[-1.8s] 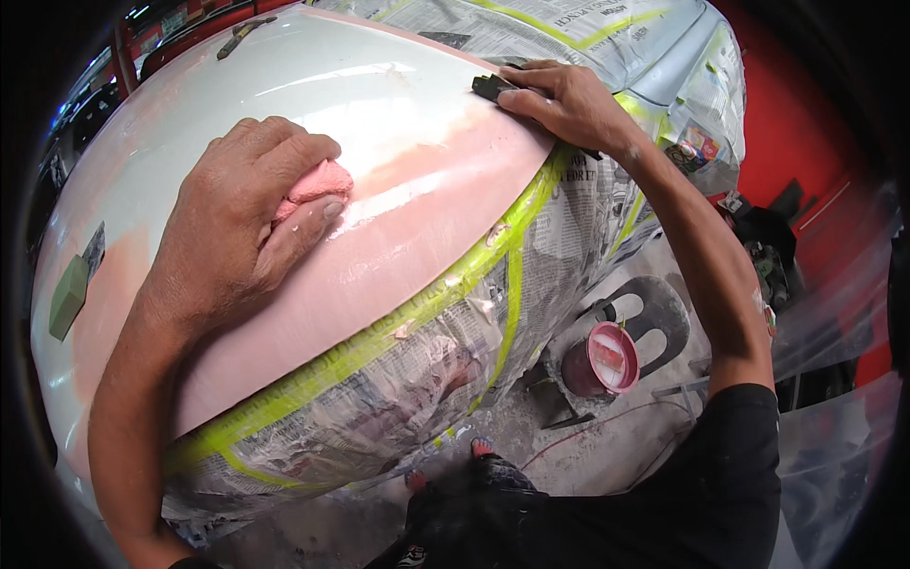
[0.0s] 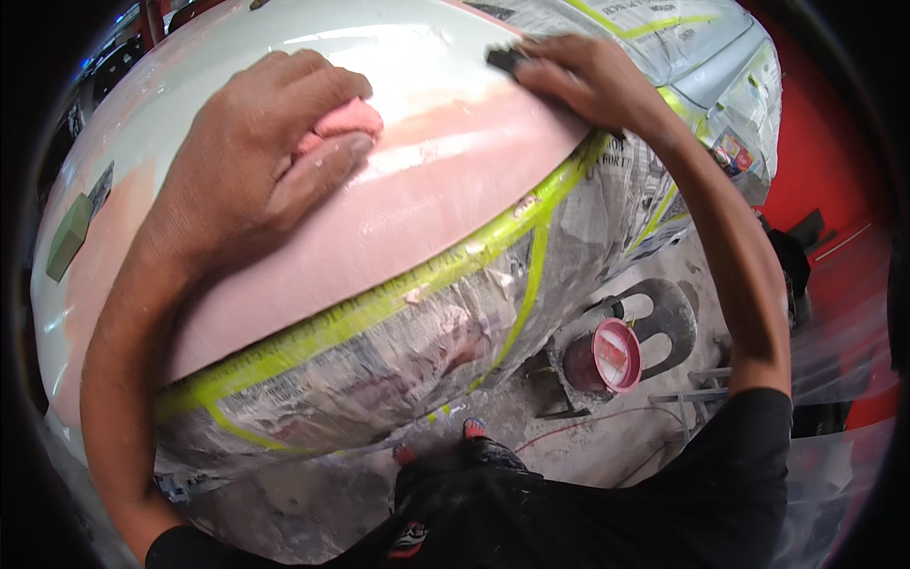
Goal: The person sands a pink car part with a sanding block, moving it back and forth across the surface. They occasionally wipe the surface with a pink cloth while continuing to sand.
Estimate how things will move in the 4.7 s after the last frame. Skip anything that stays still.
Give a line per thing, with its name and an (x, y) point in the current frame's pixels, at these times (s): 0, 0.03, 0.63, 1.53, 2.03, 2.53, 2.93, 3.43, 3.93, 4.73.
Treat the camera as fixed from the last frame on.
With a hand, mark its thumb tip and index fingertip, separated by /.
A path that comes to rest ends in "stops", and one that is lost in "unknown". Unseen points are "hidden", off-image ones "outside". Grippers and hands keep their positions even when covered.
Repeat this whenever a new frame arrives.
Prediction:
sanding block wrapped in black sandpaper: (543, 80) (550, 96) (546, 76) (586, 123) (565, 74) (694, 119) (655, 113) (598, 100) (615, 108) (646, 104)
pink cloth: (341, 125) (338, 130) (364, 126) (351, 125) (342, 116) (573, 77) (497, 155) (247, 117) (221, 136) (219, 128)
left hand: (361, 143)/(364, 99) (354, 143)/(358, 99) (368, 138)/(374, 97) (353, 134)/(361, 91) (366, 128)/(354, 91) (582, 85)/(558, 70) (511, 166)/(501, 142) (249, 128)/(236, 114) (229, 134)/(216, 117) (230, 131)/(216, 117)
right hand: (539, 79)/(535, 54) (545, 93)/(538, 63) (526, 78)/(529, 57) (560, 106)/(555, 73) (545, 64)/(551, 46) (692, 90)/(675, 61) (643, 113)/(625, 70) (596, 116)/(579, 79) (609, 119)/(595, 83) (632, 103)/(620, 73)

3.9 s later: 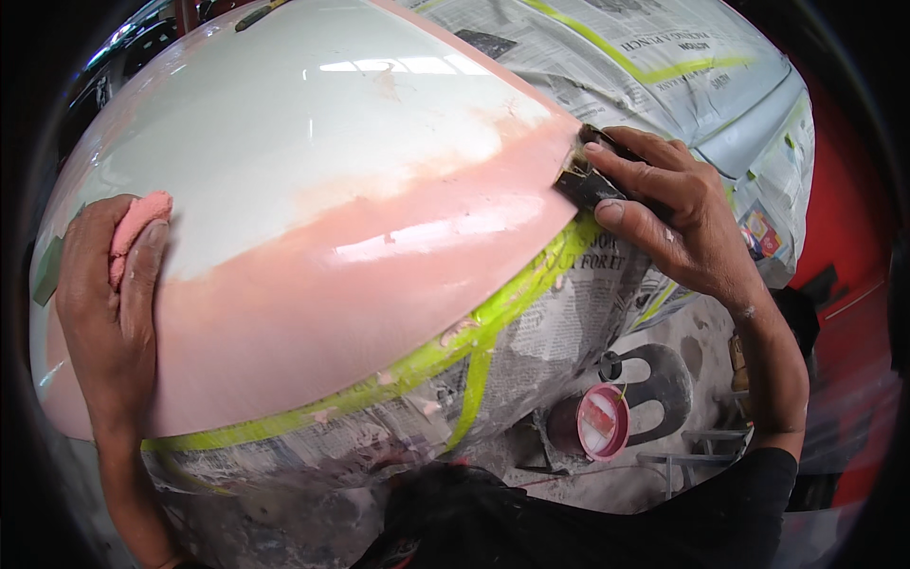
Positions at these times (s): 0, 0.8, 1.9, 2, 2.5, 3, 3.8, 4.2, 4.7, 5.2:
sanding block wrapped in black sandpaper: (614, 182) (659, 178) (527, 185) (507, 168) (419, 236) (358, 215) (374, 167) (419, 200) (564, 176) (574, 163)
pink cloth: (138, 225) (141, 212) (139, 219) (144, 211) (142, 219) (137, 232) (135, 230) (150, 210) stops
left hand: (143, 225)/(135, 201) (147, 218)/(140, 196) (159, 210)/(151, 191) (163, 207)/(154, 188) (169, 200)/(163, 176) (168, 195)/(146, 206) (175, 190)/(156, 179) (167, 199)/(150, 191) (170, 196)/(154, 184) (176, 196)/(157, 185)
right hand: (602, 199)/(593, 143) (638, 179)/(629, 129) (501, 188)/(495, 134) (460, 165)/(463, 111) (375, 257)/(374, 176) (317, 254)/(316, 174) (339, 203)/(367, 146) (390, 211)/(401, 185) (539, 169)/(546, 121) (541, 157)/(552, 122)

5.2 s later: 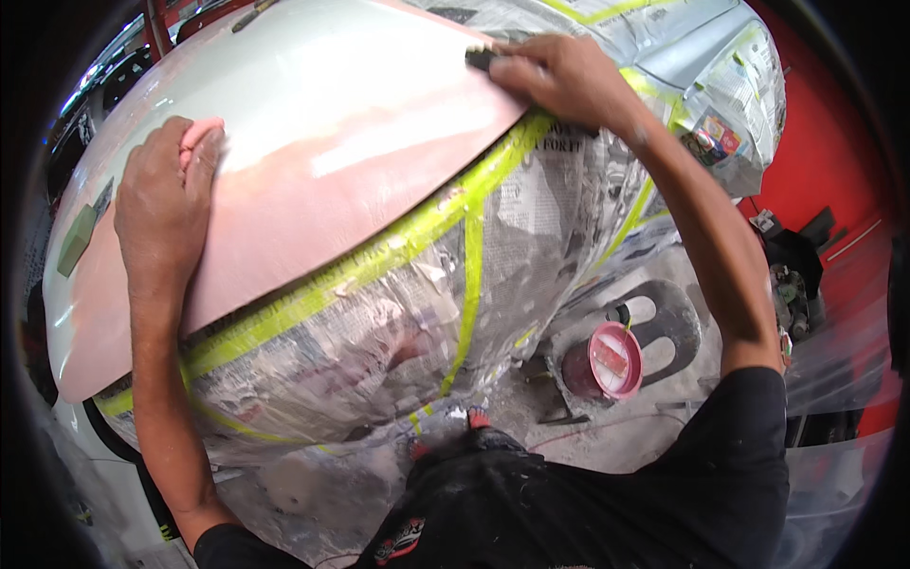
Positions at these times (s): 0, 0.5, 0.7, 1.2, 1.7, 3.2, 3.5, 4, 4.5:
sanding block wrapped in black sandpaper: (523, 83) (658, 91) (704, 155) (658, 226) (606, 269) (270, 265) (298, 274) (356, 203) (441, 139)
pink cloth: (198, 135) (217, 123) (453, 49) (326, 90) (185, 137) stops
left hand: (212, 134)/(191, 134) (240, 124)/(231, 106) (460, 60)/(436, 55) (337, 97)/(328, 93) (518, 121)/(445, 63) (211, 283)/(234, 239) (204, 259)/(213, 209) (400, 163)/(277, 115) (471, 144)/(411, 101)
right hand: (494, 78)/(502, 58) (643, 53)/(638, 38) (703, 124)/(692, 93) (656, 241)/(653, 183) (605, 311)/(595, 235) (276, 327)/(260, 213) (357, 330)/(369, 233) (539, 329)/(533, 265) (659, 214)/(649, 194)

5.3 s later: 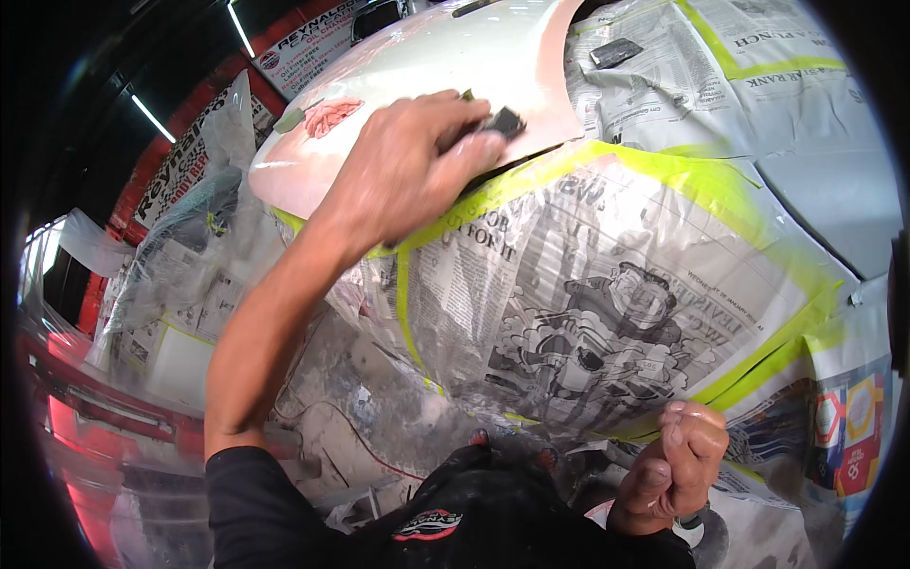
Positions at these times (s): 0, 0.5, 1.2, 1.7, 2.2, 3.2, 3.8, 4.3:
sanding block wrapped in black sandpaper: (462, 139) (474, 127) (441, 149) (502, 116) (510, 137) (476, 156) (494, 119) (508, 123)
left hand: (494, 144)/(470, 108) (516, 128)/(490, 95) (459, 173)/(489, 123) (534, 124)/(536, 89) (545, 126)/(537, 99) (509, 140)/(497, 101) (543, 122)/(524, 99) (550, 99)/(530, 95)
right hand: (652, 477)/(662, 428) (658, 481)/(670, 435) (649, 488)/(668, 441) (597, 485)/(611, 439) (596, 467)/(606, 430) (601, 482)/(617, 456) (575, 470)/(585, 449) (552, 468)/(560, 445)

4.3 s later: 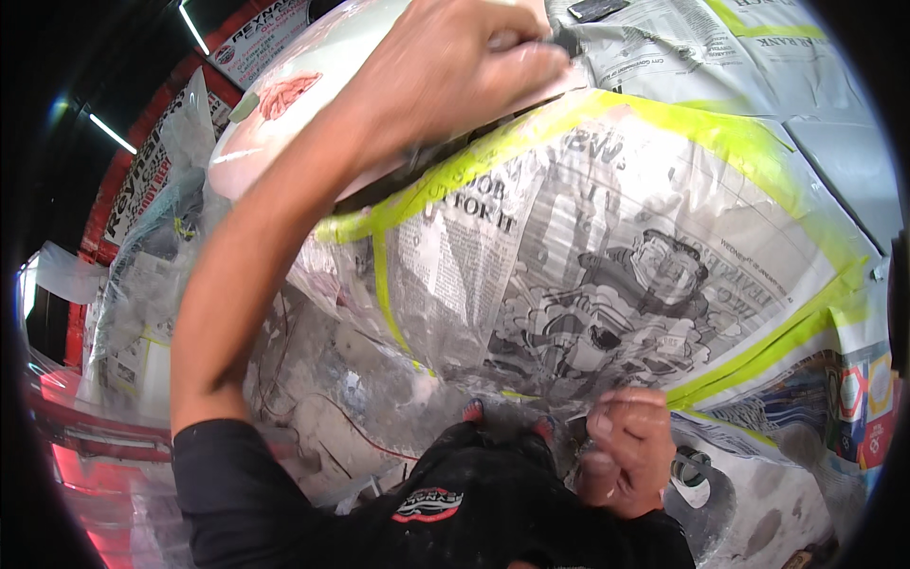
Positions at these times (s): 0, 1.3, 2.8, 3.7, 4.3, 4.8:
sanding block wrapped in black sandpaper: (505, 74) (476, 82) (441, 125) (471, 80) (473, 64) (358, 161)
left hand: (555, 47)/(528, 45) (517, 87)/(507, 52) (489, 96)/(468, 60) (519, 74)/(498, 53) (531, 55)/(503, 39) (386, 169)/(362, 89)
right hand: (574, 453)/(584, 430) (550, 449)/(556, 425) (553, 448)/(559, 427) (525, 444)/(528, 423) (553, 433)/(563, 410) (527, 445)/(533, 421)

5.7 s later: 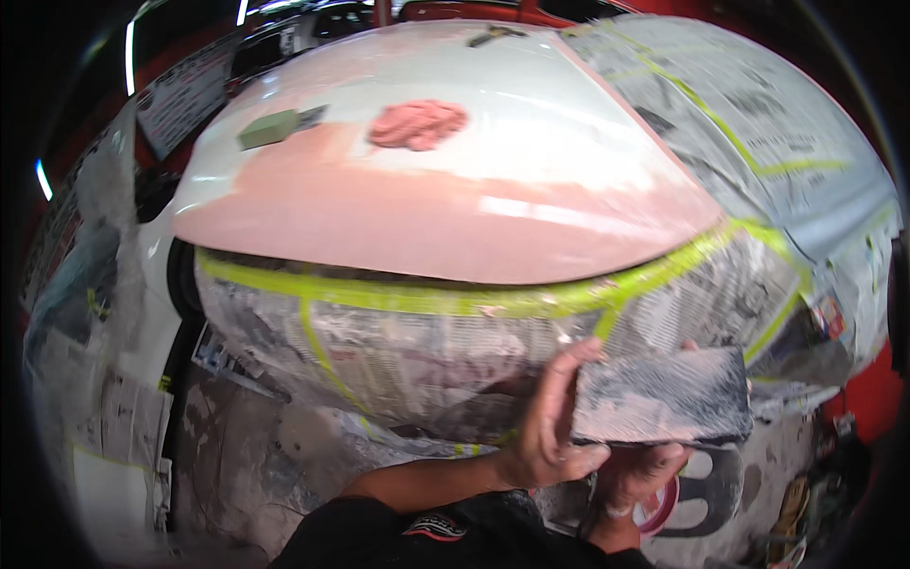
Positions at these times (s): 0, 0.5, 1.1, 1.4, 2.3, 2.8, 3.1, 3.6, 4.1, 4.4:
sanding block wrapped in black sandpaper: (661, 398) (608, 425) (630, 424) (650, 440) (705, 420) (745, 373) (741, 311) (707, 261) (693, 214) (687, 196)
left hand: (605, 456)/(592, 339) (598, 460)/(602, 336) (629, 378)/(629, 339) (661, 423)/(646, 363) (627, 278)/(590, 175) (724, 297)/(711, 209) (653, 353)/(667, 251) (548, 330)/(541, 250) (541, 329)/(542, 257) (545, 330)/(546, 260)
right hand: (676, 455)/(706, 391) (596, 463)/(638, 397) (607, 498)/(630, 450) (645, 504)/(657, 442) (678, 453)/(723, 386) (730, 396)/(761, 336) (720, 332)/(750, 276) (689, 288)/(707, 242) (690, 230)/(697, 200) (683, 202)/(691, 176)

